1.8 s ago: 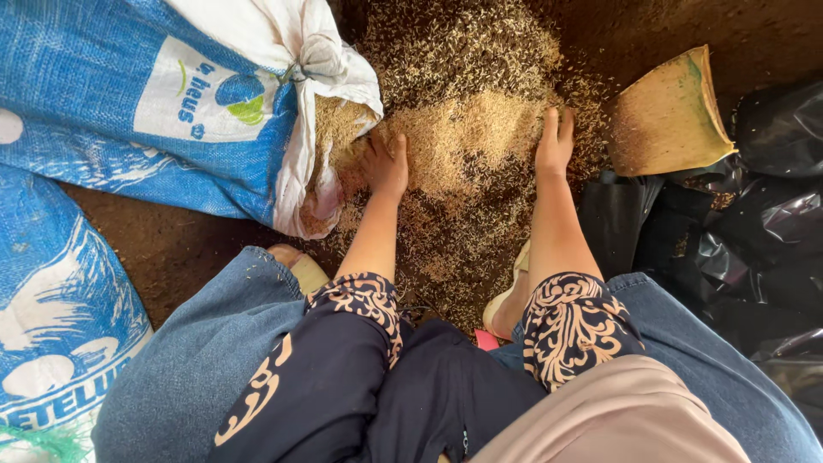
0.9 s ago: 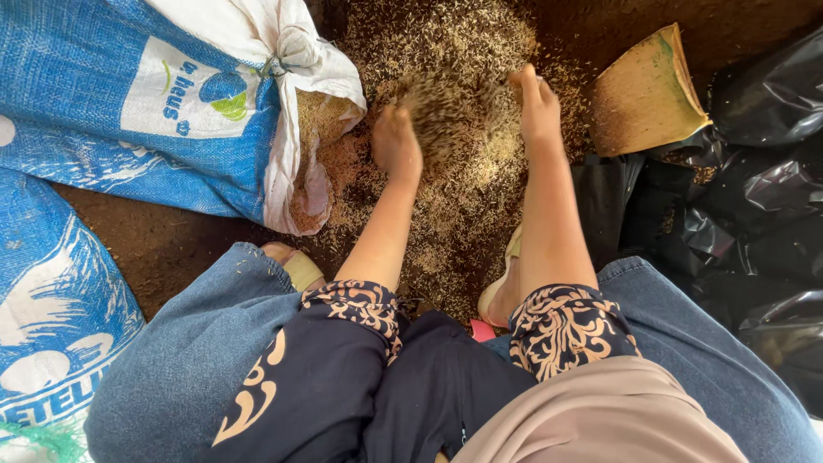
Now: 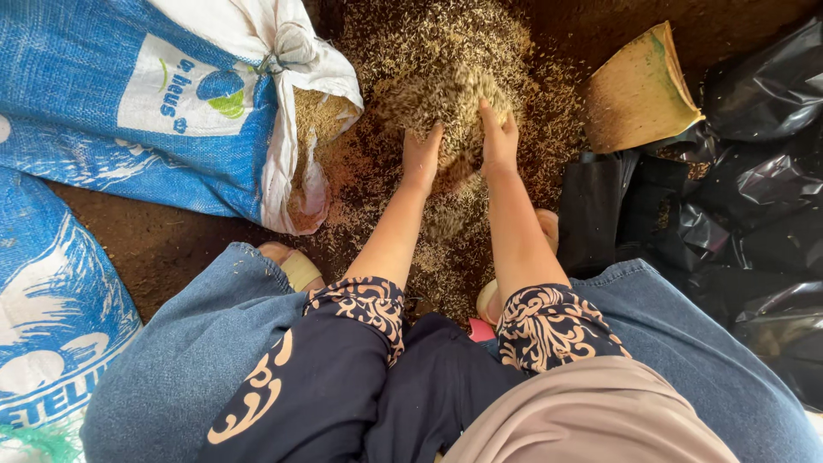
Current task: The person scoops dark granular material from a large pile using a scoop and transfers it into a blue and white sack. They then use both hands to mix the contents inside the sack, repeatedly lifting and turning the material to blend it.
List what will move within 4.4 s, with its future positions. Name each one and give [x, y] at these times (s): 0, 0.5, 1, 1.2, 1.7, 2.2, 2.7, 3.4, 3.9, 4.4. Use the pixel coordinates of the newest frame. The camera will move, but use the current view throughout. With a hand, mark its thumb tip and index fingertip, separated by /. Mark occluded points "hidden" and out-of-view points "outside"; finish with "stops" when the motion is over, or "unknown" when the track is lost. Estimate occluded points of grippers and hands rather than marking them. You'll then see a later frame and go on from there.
pile of rice husks and dark soil: [453, 96] [450, 93] [451, 85] [450, 80] [461, 78] [460, 82] [457, 70] [469, 85] [459, 81] [467, 81]
left hand: [441, 121]/[407, 126] [396, 111]/[364, 114] [400, 104]/[370, 103] [408, 93]/[405, 128] [448, 82]/[415, 86] [402, 98]/[362, 101] [420, 80]/[413, 84] [483, 104]/[472, 98] [439, 133]/[450, 109] [460, 140]/[451, 87]
right hand: [481, 98]/[513, 106] [525, 63]/[534, 59] [512, 55]/[523, 68] [509, 54]/[512, 63] [506, 39]/[518, 42] [533, 27]/[544, 26] [503, 37]/[508, 45] [505, 65]/[526, 66] [477, 116]/[496, 107] [547, 89]/[550, 87]

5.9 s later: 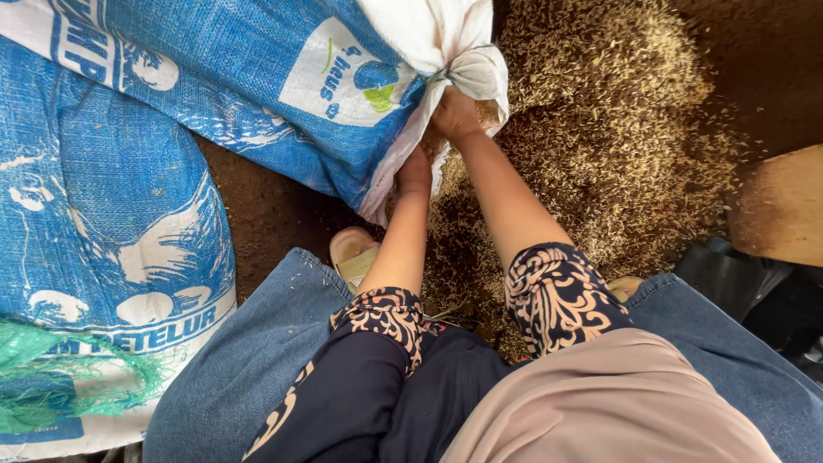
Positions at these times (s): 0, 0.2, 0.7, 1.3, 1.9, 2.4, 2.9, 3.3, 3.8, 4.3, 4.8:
pile of rice husks and dark soil: [598, 122] [598, 122] [598, 122] [598, 122] [598, 122] [598, 122] [598, 122] [598, 122] [598, 122] [568, 140] [576, 142]
left hand: [415, 137]/[406, 133] [418, 129]/[412, 125] [473, 141]/[461, 127] [456, 159]/[428, 145] [433, 180]/[419, 161] [442, 156]/[423, 144] [443, 199]/[442, 184] [428, 169]/[422, 160] [413, 134]/[403, 127] [385, 103]/[384, 98] [402, 108]/[398, 111]
right hand: [429, 93]/[432, 84] [424, 100]/[428, 88] [493, 104]/[481, 99] [534, 118]/[520, 113] [412, 156]/[421, 105] [497, 156]/[481, 145] [432, 162]/[429, 133] [476, 155]/[470, 141] [437, 83]/[435, 80] [439, 144]/[431, 138] [417, 167]/[417, 134]

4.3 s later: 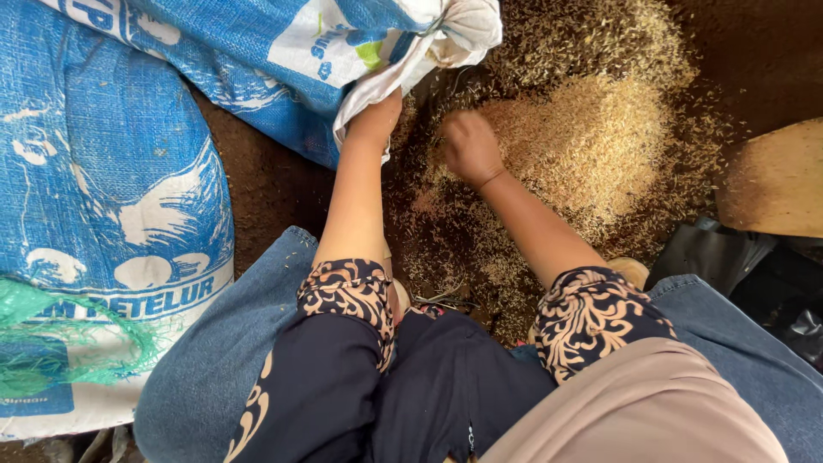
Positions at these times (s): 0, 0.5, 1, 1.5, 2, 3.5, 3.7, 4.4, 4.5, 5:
blue and white woven sack with tied corner: [298, 45] [302, 51] [343, 48] stops
pile of rice husks and dark soil: [579, 126] [587, 129] [579, 118] [584, 118] [597, 114] [595, 100] [591, 100] [585, 97] [580, 95] [602, 103]
left hand: [391, 84]/[391, 80] [409, 91]/[405, 95] [457, 137]/[430, 110] [520, 126]/[484, 121] [549, 133]/[526, 112] [549, 115]/[531, 88] [543, 112]/[540, 86] [534, 97]/[509, 85] [538, 94]/[526, 93] [581, 88]/[548, 97]
right hand: [446, 128]/[438, 122] [422, 152]/[423, 118] [511, 165]/[519, 138] [619, 121]/[632, 100] [561, 94]/[566, 92] [629, 90]/[680, 74] [647, 81]/[671, 71] [663, 78]/[677, 97] [661, 73]/[671, 93] [699, 63]/[689, 66]

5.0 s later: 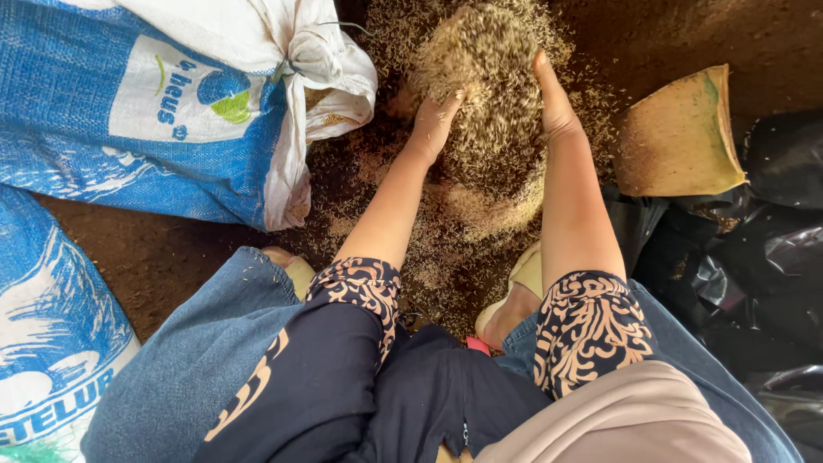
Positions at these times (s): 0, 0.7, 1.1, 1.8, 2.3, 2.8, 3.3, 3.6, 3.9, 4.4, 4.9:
pile of rice husks and dark soil: [485, 100] [484, 126] [485, 125] [477, 119] [493, 114] [479, 122] [477, 119] [488, 116] [479, 116] [469, 109] [467, 115]
left hand: [459, 91]/[435, 103] [412, 148]/[381, 151] [455, 137]/[422, 153] [410, 133]/[377, 128] [453, 108]/[442, 125] [414, 123]/[385, 127] [450, 149]/[420, 158] [472, 106]/[442, 105] [445, 108]/[425, 102] [417, 146]/[392, 140] [427, 178]/[389, 180]
right hand: [539, 56]/[541, 56] [581, 159]/[577, 161] [549, 144]/[544, 152] [545, 123]/[561, 131] [569, 96]/[567, 105] [579, 115]/[576, 122] [540, 156]/[535, 165] [556, 99]/[550, 110] [560, 90]/[539, 84] [482, 175]/[486, 169] [495, 180]/[515, 196]

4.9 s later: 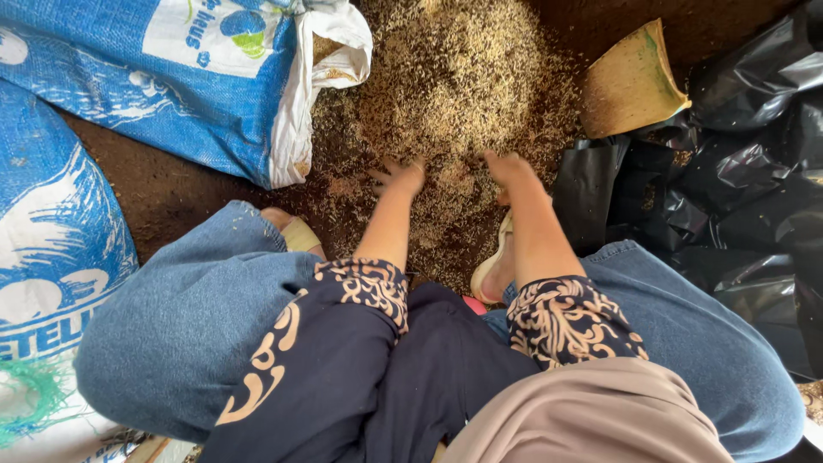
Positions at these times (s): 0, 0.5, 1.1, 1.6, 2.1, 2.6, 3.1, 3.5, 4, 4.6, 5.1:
pile of rice husks and dark soil: [457, 90] [459, 101] [474, 98] [458, 97] [467, 91] [463, 87] [459, 71] [462, 67] [469, 66] [448, 35] [462, 56]
left hand: [419, 152]/[382, 156] [462, 128]/[429, 122] [466, 103]/[440, 69] [448, 179]/[427, 193] [452, 117]/[448, 108] [416, 90]/[379, 88] [397, 60]/[366, 67] [418, 42]/[409, 69] [431, 28]/[431, 32] [409, 30]/[375, 43] [422, 14]/[415, 34]
right hand: [484, 152]/[503, 170] [472, 129]/[481, 138] [500, 73]/[518, 45] [469, 174]/[492, 166] [497, 110]/[515, 91] [511, 46]/[521, 33] outside/[534, 13] outside/[507, 9] outside outside [474, 4]/outside

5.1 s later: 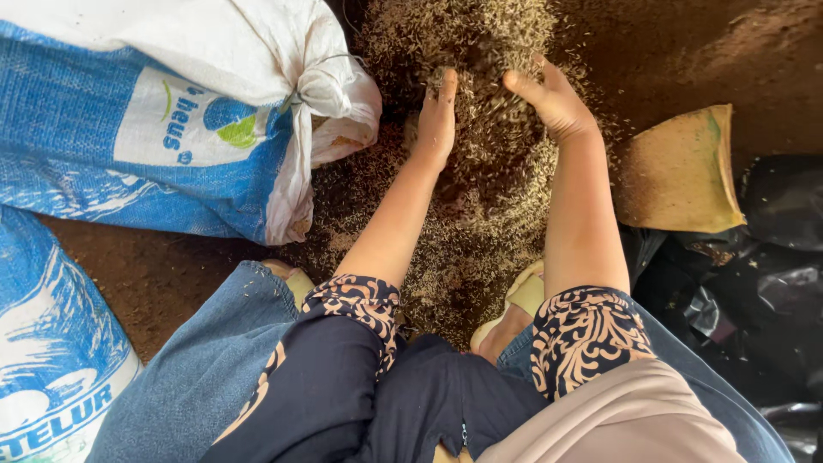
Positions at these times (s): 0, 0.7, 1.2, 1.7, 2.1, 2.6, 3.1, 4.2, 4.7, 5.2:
blue and white woven sack with tied corner: [175, 125] [175, 125] [175, 125] [171, 115] [151, 116] [154, 109] [174, 149] [176, 143] [152, 135] [150, 136]
pile of rice husks and dark soil: [486, 109] [472, 139] [466, 135] [476, 122] [476, 122] [476, 122] [469, 122] [476, 133] [478, 145] [489, 138]
left hand: [448, 78]/[438, 86] [393, 227]/[354, 190] [372, 227]/[367, 209] [349, 169]/[334, 141] [375, 183]/[346, 160] [381, 199]/[370, 169] [380, 192]/[380, 168] [331, 183]/[314, 151] [271, 168]/[258, 133] [289, 155]/[265, 123]
right hand: [504, 81]/[536, 53] [402, 203]/[405, 163] [433, 198]/[415, 186] [349, 141]/[338, 129] [315, 125]/[314, 106] [326, 154]/[321, 121] [446, 162]/[447, 109] [408, 186]/[383, 164] [331, 252]/[311, 230] [370, 168]/[360, 147]

